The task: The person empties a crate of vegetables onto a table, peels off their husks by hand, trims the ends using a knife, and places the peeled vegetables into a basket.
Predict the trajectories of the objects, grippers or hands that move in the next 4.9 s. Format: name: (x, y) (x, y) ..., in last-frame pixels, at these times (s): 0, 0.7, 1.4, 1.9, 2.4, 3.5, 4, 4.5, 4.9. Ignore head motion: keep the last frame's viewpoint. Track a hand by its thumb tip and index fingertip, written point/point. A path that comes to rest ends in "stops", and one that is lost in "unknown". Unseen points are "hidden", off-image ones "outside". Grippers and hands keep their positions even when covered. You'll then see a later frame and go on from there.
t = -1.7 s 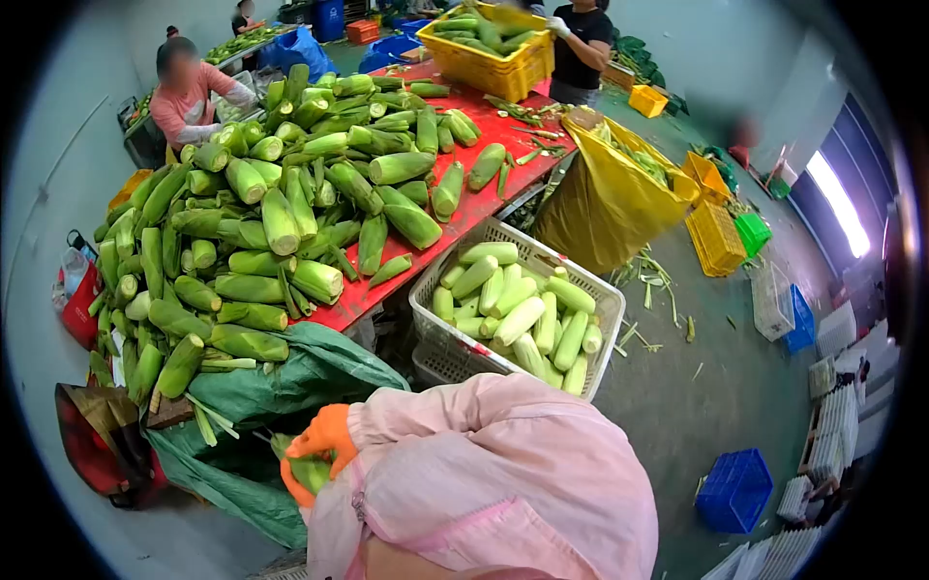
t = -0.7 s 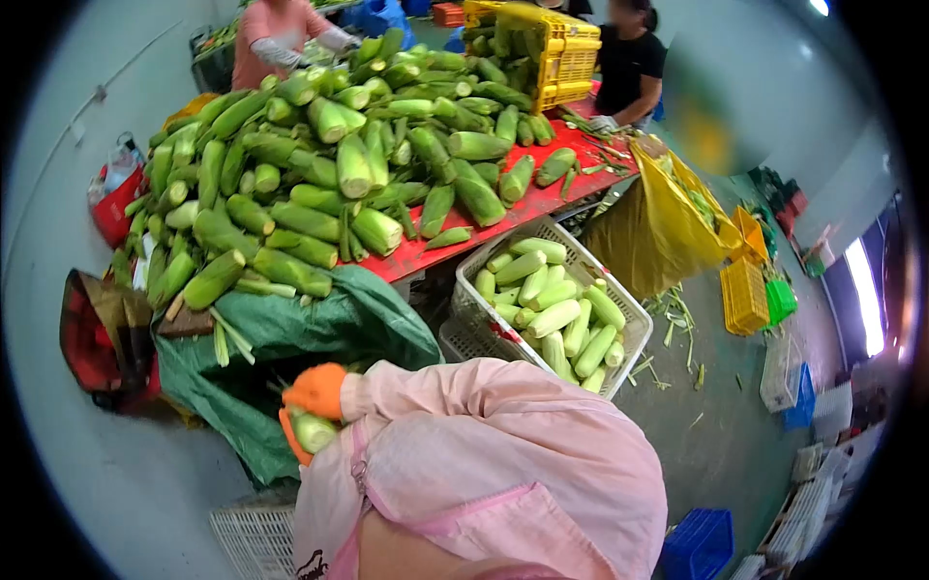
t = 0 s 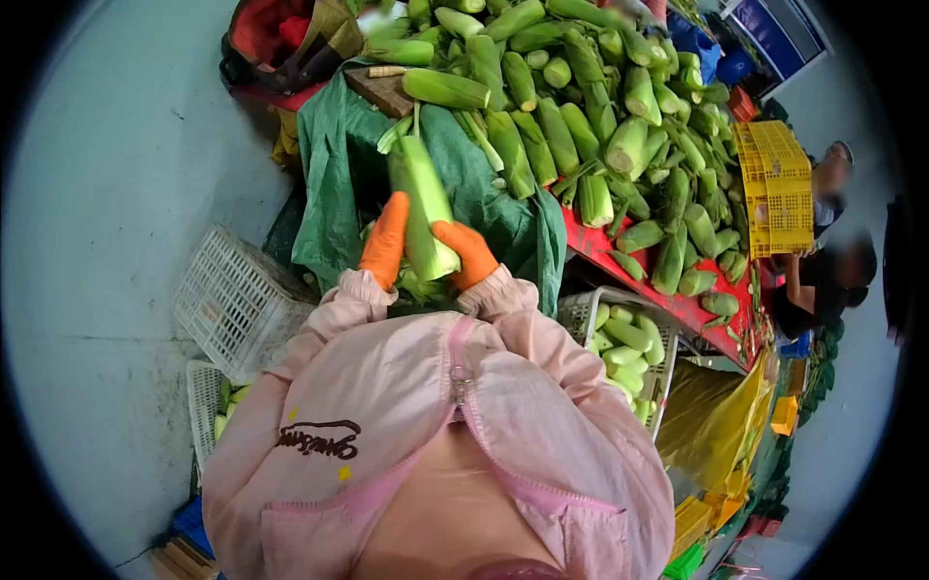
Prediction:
ear of corn: (424, 210) (466, 207) (461, 227) (476, 234) (426, 224) (662, 375) (645, 382) (630, 388) (616, 393)
ear of corn: (669, 261) (669, 261) (669, 261) (669, 261) (669, 261) (669, 261) (669, 261) (658, 266) (580, 265)
left hand: (397, 197)/(418, 195) (442, 204)/(452, 193) (453, 198)/(454, 188) (469, 218)/(467, 203) (442, 226)/(438, 201) (537, 310)/(543, 293) (501, 306)/(503, 286) (487, 302)/(487, 286) (567, 229)/(596, 242)
right hand: (439, 224)/(419, 221) (463, 244)/(479, 205) (480, 233)/(482, 218) (513, 226)/(513, 220) (539, 203)/(542, 196) (677, 390)/(670, 388) (676, 290)/(675, 287) (656, 274)/(656, 274) (613, 289)/(604, 256)

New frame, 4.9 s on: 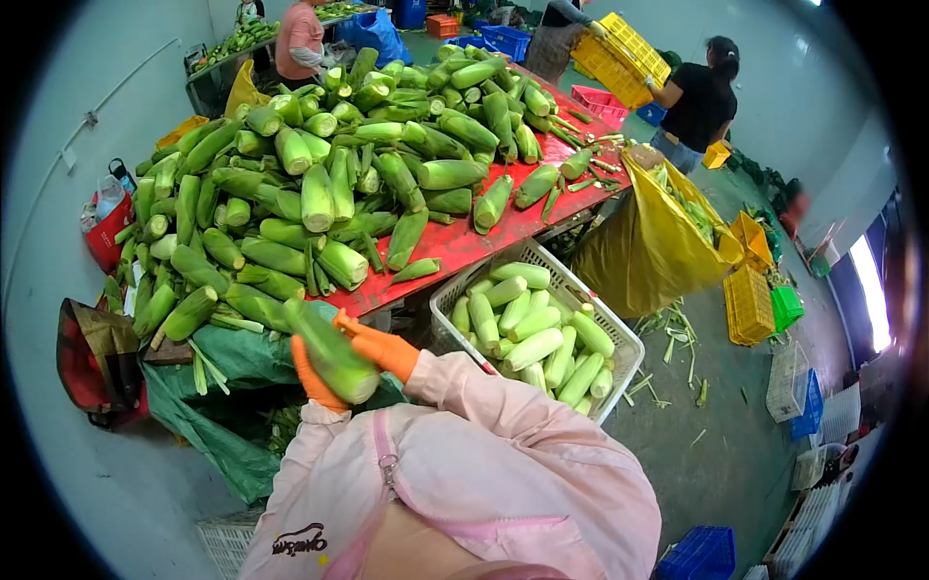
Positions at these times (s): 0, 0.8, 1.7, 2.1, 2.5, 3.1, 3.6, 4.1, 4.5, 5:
ear of corn: (331, 352) (256, 458) (253, 453) (257, 453) (234, 455) (234, 398) (245, 400) (248, 410) (250, 429) (226, 429)
left hand: (294, 343)/(327, 322) (223, 447)/(241, 415) (219, 440)/(237, 410) (222, 443)/(239, 413) (199, 459)/(213, 419) (217, 397)/(224, 381) (222, 403)/(221, 385) (228, 407)/(236, 394) (241, 427)/(234, 410) (214, 431)/(213, 407)
right hand: (358, 346)/(340, 324) (242, 470)/(230, 454) (240, 464)/(219, 449) (233, 427)/(241, 424) (232, 325)/(241, 302) (246, 422)/(241, 371) (258, 382)/(265, 384) (250, 372)/(256, 364) (234, 345)/(244, 323) (223, 456)/(205, 400)

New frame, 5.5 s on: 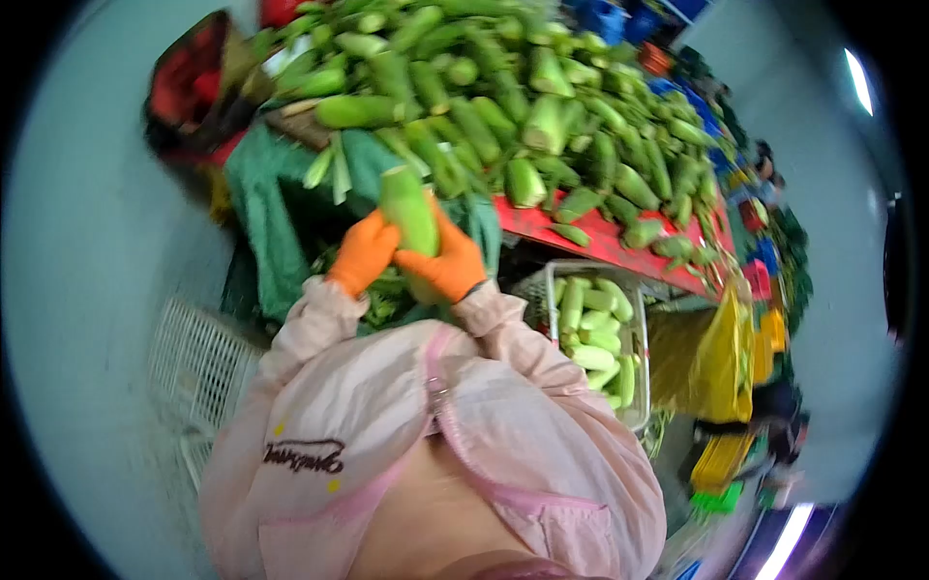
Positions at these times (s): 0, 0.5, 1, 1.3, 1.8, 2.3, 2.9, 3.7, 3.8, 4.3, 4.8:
ear of corn: (412, 225) (420, 244) (492, 237) (510, 232) (457, 217) (424, 234) (401, 216) (385, 226) (368, 221) (393, 209) (353, 208)
left hand: (393, 227)/(400, 210) (389, 231)/(399, 221) (393, 226)/(403, 214) (360, 195)/(355, 185) (482, 235)/(466, 204) (441, 234)/(430, 207) (427, 234)/(389, 191) (338, 191)/(380, 178) (319, 187)/(362, 174) (357, 186)/(381, 181) (371, 216)/(353, 182)
right hand: (399, 258)/(431, 194) (424, 256)/(448, 204) (524, 222)/(496, 197) (541, 220)/(514, 189) (479, 207)/(480, 175) (448, 189)/(440, 195) (415, 197)/(428, 205) (519, 198)/(515, 204) (553, 204)/(543, 209) (418, 219)/(405, 221) (433, 195)/(455, 172)

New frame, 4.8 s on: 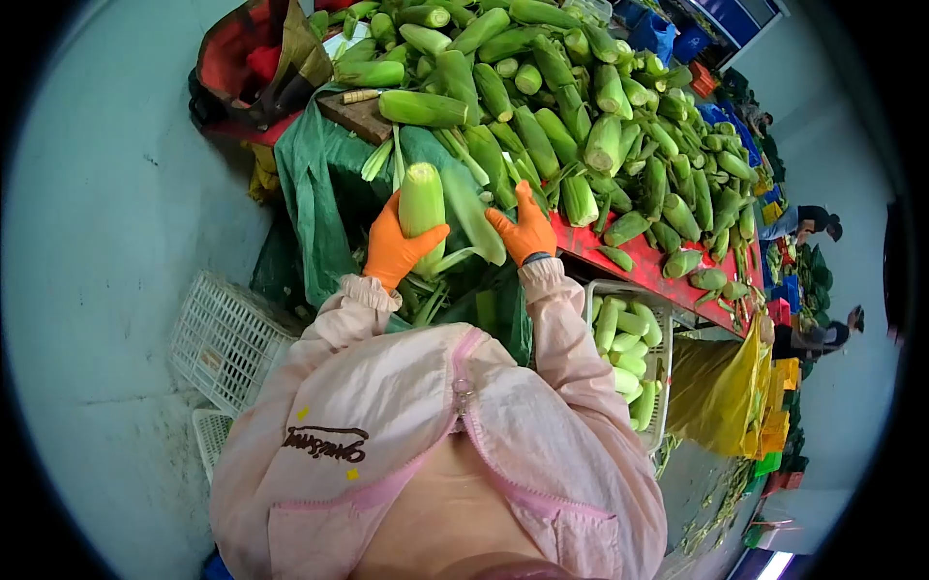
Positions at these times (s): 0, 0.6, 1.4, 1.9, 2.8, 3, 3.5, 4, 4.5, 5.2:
ear of corn: (422, 215) (582, 315) hidden hidden hidden hidden hidden hidden hidden hidden
ear of corn: (626, 228) (626, 228) (626, 228) (626, 228) (465, 210) (457, 213) (447, 216) (452, 198) (460, 202) (434, 213)
left hand: (442, 226)/(423, 188) (510, 264)/(514, 233) (527, 255)/(521, 238) (530, 238)/(522, 205) (479, 242)/(451, 183) (471, 248)/(437, 189) (419, 193)/(470, 195) (448, 170)/(450, 176) (455, 182)/(455, 181) (434, 198)/(431, 191)
right hand: (498, 208)/(521, 187) (623, 307)/(617, 295) (642, 229)/(643, 236) (646, 220)/(629, 214) (479, 212)/(471, 180) (472, 199)/(465, 186) (556, 135)/(542, 147) (456, 211)/(470, 193) (483, 191)/(475, 204) (521, 171)/(516, 179)

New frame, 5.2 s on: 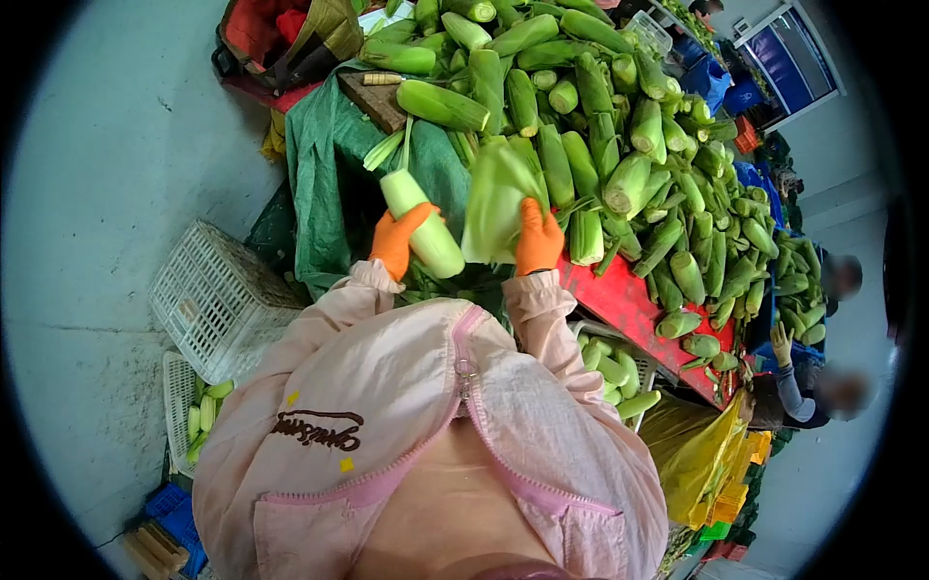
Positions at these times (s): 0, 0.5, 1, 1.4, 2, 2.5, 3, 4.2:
ear of corn: (422, 223) (444, 211) (622, 407) (617, 391) hidden hidden hidden hidden
ear of corn: (688, 275) (688, 275) (688, 275) (688, 275) (689, 277) (678, 281) (674, 272) (663, 292)
blue plastic crate: (784, 297) (784, 297) (784, 297) (784, 297) (784, 297) (784, 297) (784, 297) (817, 305)
left hand: (425, 209)/(426, 198) (451, 201)/(458, 181) (546, 287)/(540, 282) (554, 288)/(549, 281) (481, 270)/(477, 262) (495, 262)/(491, 256) (531, 250)/(526, 250) (551, 268)/(542, 270)
right hand: (526, 199)/(520, 205) (453, 270)/(475, 218) (621, 410)/(605, 408) (642, 379)/(638, 379) (699, 268)/(675, 272) (678, 286)/(668, 282) (678, 278)/(665, 283) (797, 367)/(787, 349)

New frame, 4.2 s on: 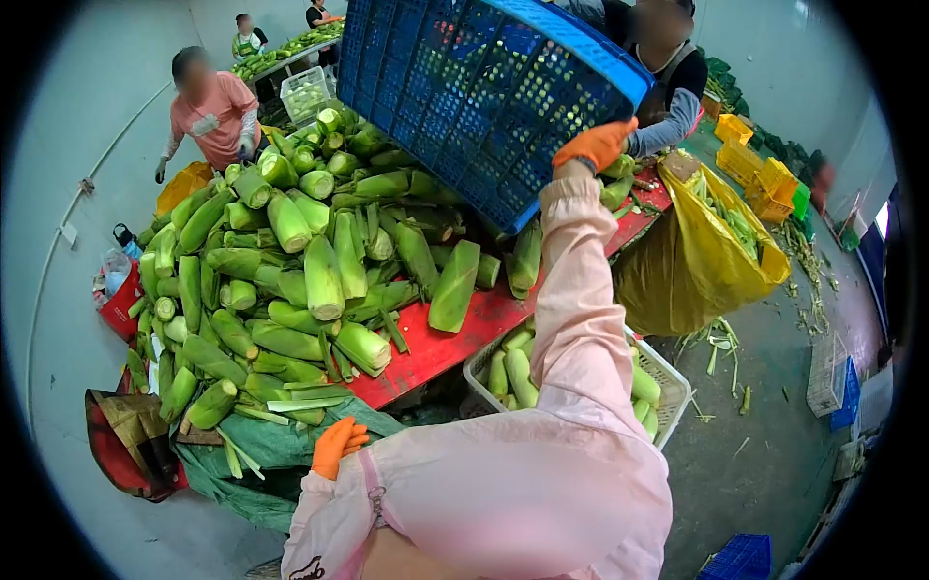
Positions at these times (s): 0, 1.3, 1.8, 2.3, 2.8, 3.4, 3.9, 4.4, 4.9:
ear of corn: (454, 286) (427, 292) (269, 464) (301, 482) (294, 501) (277, 522) (278, 548) (263, 504) (271, 491)
blue plastic crate: (486, 101) (524, 81) (524, 81) (524, 81) (524, 81) hidden hidden hidden hidden
left hand: (347, 423)/(356, 420) (333, 441)/(344, 435) (253, 457)/(268, 426) (281, 462)/(298, 440) (277, 489)/(290, 468) (262, 509)/(263, 494) (260, 549)/(266, 522) (251, 498)/(255, 487) (262, 493)/(265, 479)
right hand: (634, 119)/(607, 125) (422, 291)/(430, 278) (294, 499)/(256, 454) (298, 497)/(276, 459) (276, 493)/(289, 491) (274, 522)/(263, 510) (267, 400)/(279, 406) (280, 519)/(265, 475) (287, 508)/(276, 464)

